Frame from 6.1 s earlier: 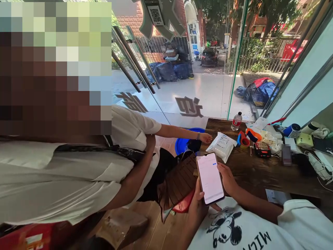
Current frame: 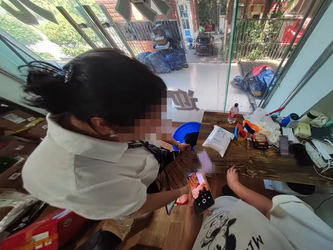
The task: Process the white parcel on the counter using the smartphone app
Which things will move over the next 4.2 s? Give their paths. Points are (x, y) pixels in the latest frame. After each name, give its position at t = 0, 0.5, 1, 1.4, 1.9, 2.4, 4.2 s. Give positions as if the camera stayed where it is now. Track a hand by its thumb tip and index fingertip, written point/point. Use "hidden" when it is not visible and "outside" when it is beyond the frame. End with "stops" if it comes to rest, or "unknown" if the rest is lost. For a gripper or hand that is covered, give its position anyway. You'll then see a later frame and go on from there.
smartphone in a yellowish case: hidden hidden (202, 186) (205, 167) stops
right hand: (231, 174)/(230, 169) (212, 178)/(212, 176) (209, 177)/(200, 178) (211, 166)/(208, 161) (209, 166)/(208, 158) (208, 167)/(208, 157) unknown

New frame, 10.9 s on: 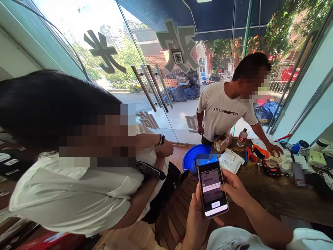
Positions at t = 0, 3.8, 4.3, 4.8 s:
smartphone in a yellowish case: (212, 186) (212, 185) (199, 201) (201, 206)
left hand: (196, 188)/(207, 176) (197, 186)/(203, 175) (189, 199)/(192, 195) (189, 209)/(198, 202)
right hand: (219, 188)/(211, 182) (226, 168)/(217, 177) (228, 200)/(230, 202) (235, 195)/(236, 196)

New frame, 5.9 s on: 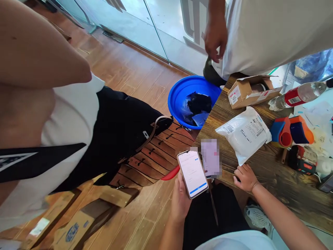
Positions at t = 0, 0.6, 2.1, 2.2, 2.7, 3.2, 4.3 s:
smartphone in a yellowish case: (193, 173) (197, 167) (198, 170) stops
left hand: (176, 175)/(187, 163) (191, 162)/(194, 159) (196, 165)/(195, 160) (196, 165)/(195, 160) (197, 164)/(194, 160) (199, 164)/(196, 160) (195, 165)/(196, 161)

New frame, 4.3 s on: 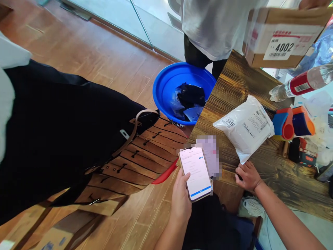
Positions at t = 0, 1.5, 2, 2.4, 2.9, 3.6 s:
left hand: (191, 170)/(191, 162) (198, 169)/(195, 162) (198, 169)/(195, 161) (200, 169)/(195, 161) stops

